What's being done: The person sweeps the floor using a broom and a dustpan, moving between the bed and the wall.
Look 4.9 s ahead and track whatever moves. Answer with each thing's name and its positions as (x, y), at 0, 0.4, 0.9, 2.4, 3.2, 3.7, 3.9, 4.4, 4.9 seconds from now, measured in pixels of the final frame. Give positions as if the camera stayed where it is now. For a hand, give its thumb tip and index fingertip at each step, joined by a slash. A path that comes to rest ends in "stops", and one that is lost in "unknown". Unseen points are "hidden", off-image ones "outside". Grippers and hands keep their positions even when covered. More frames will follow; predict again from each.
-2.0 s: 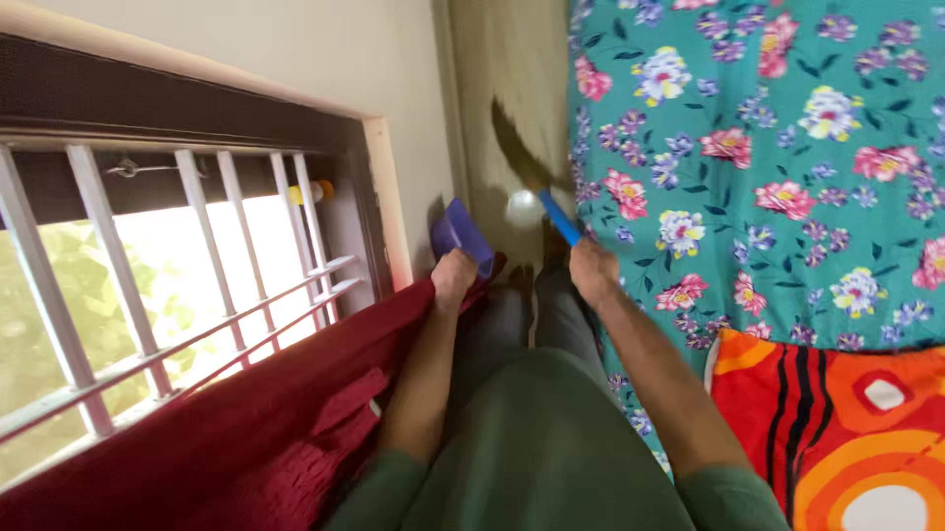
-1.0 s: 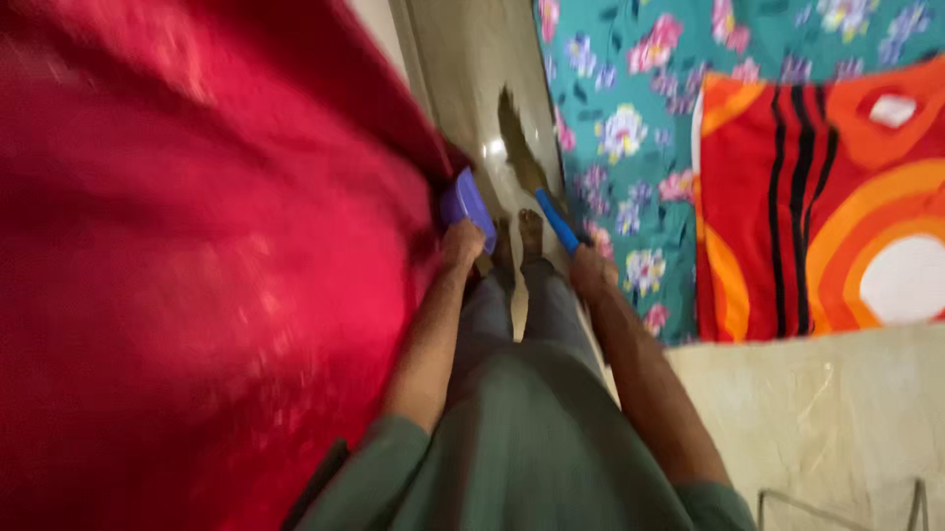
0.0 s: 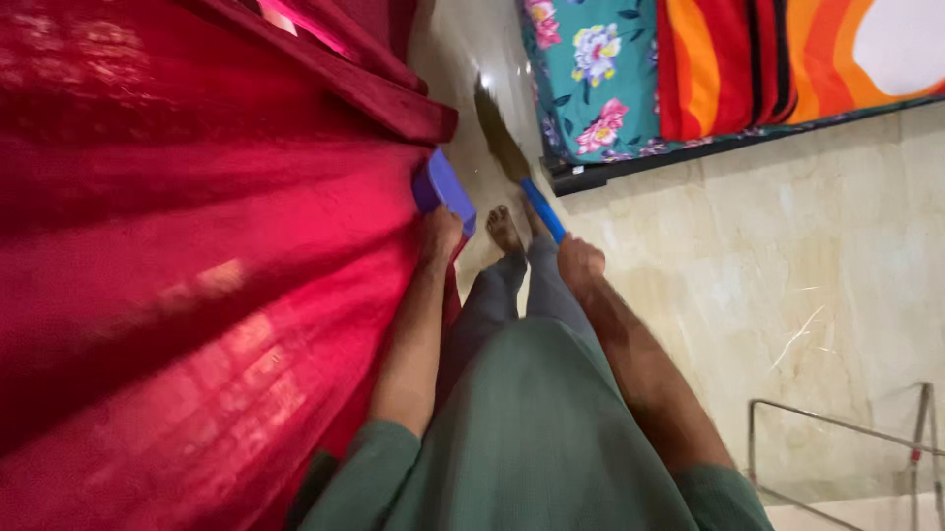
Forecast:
grass broom with blue handle: (526, 180) (600, 255) (775, 349) outside outside outside outside outside outside
purple plastic dustpan: (443, 190) (498, 265) (682, 291) outside outside outside outside outside outside
left hand: (454, 212)/(449, 212) (504, 276)/(495, 276) (674, 320)/(659, 314) outside outside outside outside outside outside
right hand: (567, 249)/(570, 247) (645, 326)/(650, 310) (773, 428)/(766, 430) outside outside outside outside outside outside

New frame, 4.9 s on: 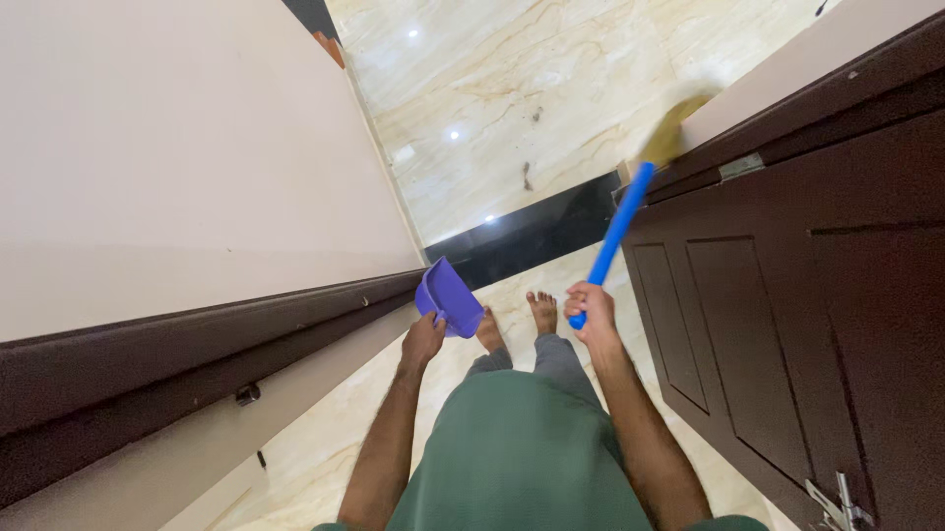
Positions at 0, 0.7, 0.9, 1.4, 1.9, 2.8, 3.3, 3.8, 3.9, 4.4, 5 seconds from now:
grass broom with blue handle: (642, 177) (620, 190) (606, 207) (389, 254) (452, 252) outside outside outside outside outside outside
purple plastic dustpan: (449, 298) (438, 318) (436, 322) (427, 403) (464, 526) outside outside outside outside outside outside
left hand: (441, 319)/(437, 319) (431, 337)/(427, 338) (430, 343)/(426, 340) (428, 423)/(419, 418) outside outside outside outside outside outside outside
right hand: (573, 289)/(586, 292) (572, 306)/(584, 309) (560, 314)/(573, 319) (464, 380)/(473, 376) (492, 378)/(508, 373) outside outside outside outside outside outside

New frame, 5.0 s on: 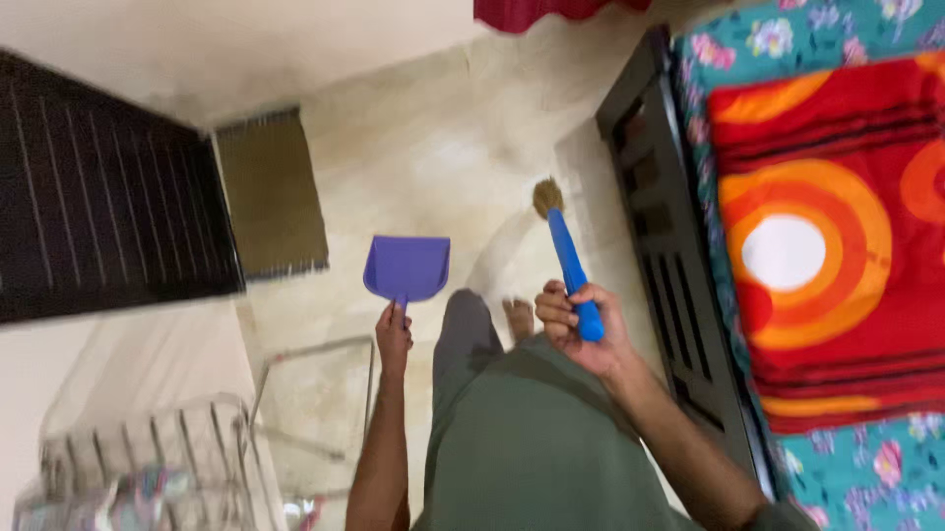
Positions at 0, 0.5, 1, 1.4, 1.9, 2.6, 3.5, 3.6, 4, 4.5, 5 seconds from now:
grass broom with blue handle: (563, 239) outside outside outside outside outside outside outside outside outside outside
purple plastic dustpan: (406, 267) (453, 87) outside outside outside outside outside outside outside outside outside
left hand: (400, 306)/(405, 300) (433, 97)/(434, 103) outside outside outside outside outside outside outside outside outside
right hand: (574, 296)/(567, 291) (585, 4)/(578, 8) outside outside outside outside outside outside outside outside outside

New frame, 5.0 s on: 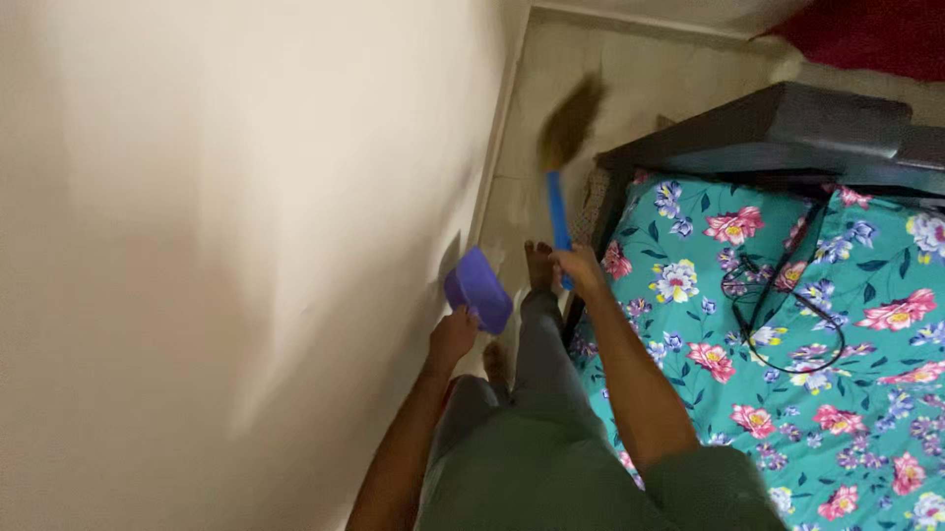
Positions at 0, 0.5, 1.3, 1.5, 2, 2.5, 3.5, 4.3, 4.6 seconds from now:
grass broom with blue handle: (554, 177) (652, 78) (565, 103) (572, 70) (538, 207) (553, 128) (545, 315) (505, 323) (462, 463)
purple plastic dustpan: (477, 291) (484, 281) (476, 296) (475, 287) (472, 324) (460, 346) (440, 444) (433, 479) (422, 496)
left hand: (474, 313)/(465, 316) (476, 303)/(468, 302) (471, 319)/(464, 323) (471, 319)/(462, 320) (469, 342)/(460, 343) (457, 368)/(450, 372) (438, 466)/(431, 461) (426, 497)/(421, 488) (417, 518)/(411, 504)
right hand: (551, 251)/(554, 259) (574, 174)/(578, 167) (586, 188)/(590, 178) (602, 214)/(607, 191) (598, 296)/(603, 278) (557, 230)/(558, 216) (546, 385)/(546, 360) (530, 399)/(537, 382) outside/(502, 521)

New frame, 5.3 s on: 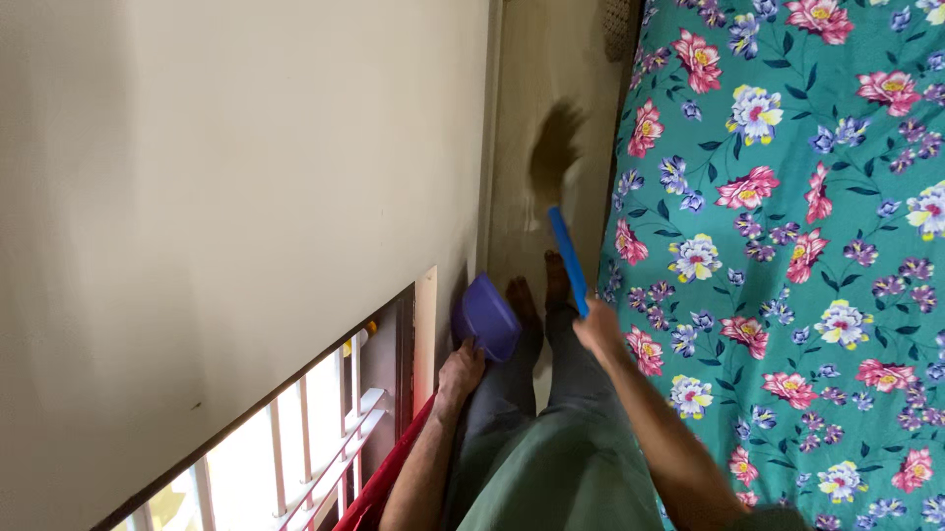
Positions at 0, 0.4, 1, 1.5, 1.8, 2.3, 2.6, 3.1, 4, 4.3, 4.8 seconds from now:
grass broom with blue handle: (555, 211) (602, 198) (583, 96) (533, 217) (533, 361) (593, 246) (551, 341) (573, 320) (547, 378) (533, 306) (520, 481)
purple plastic dustpan: (487, 317) (497, 337) (491, 347) (482, 372) (478, 386) (477, 417) (475, 423) (472, 454) (470, 478) (466, 488) (470, 476)
left hand: (483, 347)/(473, 338) (487, 367)/(478, 355) (482, 378)/(473, 367) (484, 389)/(476, 389) (487, 404)/(481, 408) (477, 449)/(473, 443) (476, 459)/(471, 448) (476, 474)/(473, 458) (468, 514)/(464, 495) (468, 529)/(461, 507) (474, 515)/(469, 501)
right hand: (579, 319)/(589, 296) (571, 307)/(588, 285) (598, 261)/(616, 223) (597, 271)/(599, 270) (604, 444)/(599, 416) (574, 352)/(599, 323) (591, 427)/(590, 405) (561, 431)/(580, 407) (559, 490)/(575, 464) (565, 384)/(570, 373) outside

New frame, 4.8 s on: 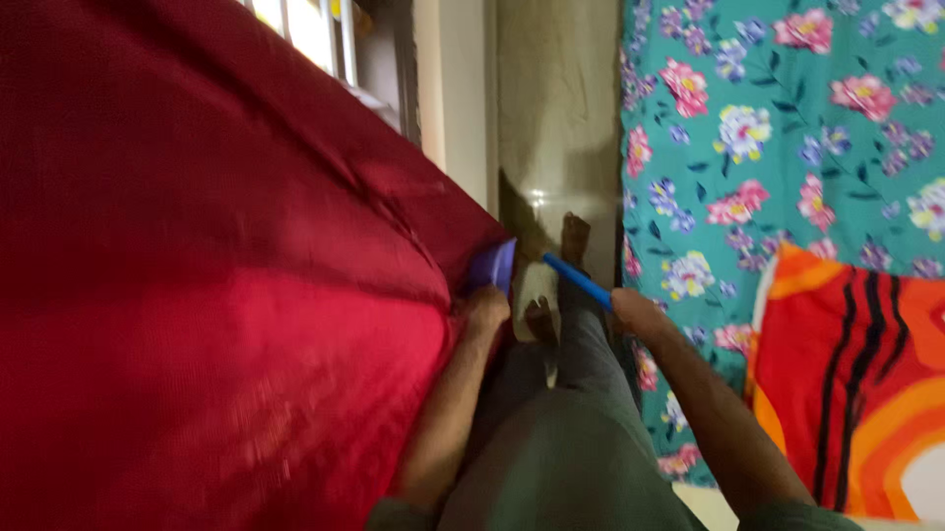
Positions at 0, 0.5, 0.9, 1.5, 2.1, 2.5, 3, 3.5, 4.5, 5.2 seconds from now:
grass broom with blue handle: (549, 258) (616, 226) (583, 258) (592, 327) (550, 337) (578, 447) (580, 471) (573, 439) outside outside
purple plastic dustpan: (493, 267) (495, 279) (497, 293) (490, 333) (525, 412) (555, 478) (515, 495) (508, 476) outside outside
left hand: (500, 306)/(494, 298) (497, 321)/(492, 316) (490, 326)/(488, 324) (497, 355)/(494, 352) (523, 422)/(522, 418) (561, 485)/(560, 479) (521, 490)/(520, 488) (520, 499)/(516, 498) outside outside
right hand: (616, 318)/(617, 309) (699, 352)/(698, 329) (601, 317)/(603, 316) (630, 425)/(632, 409) (604, 384)/(603, 378) (598, 473)/(596, 463) outside (608, 524)/(609, 504) outside outside

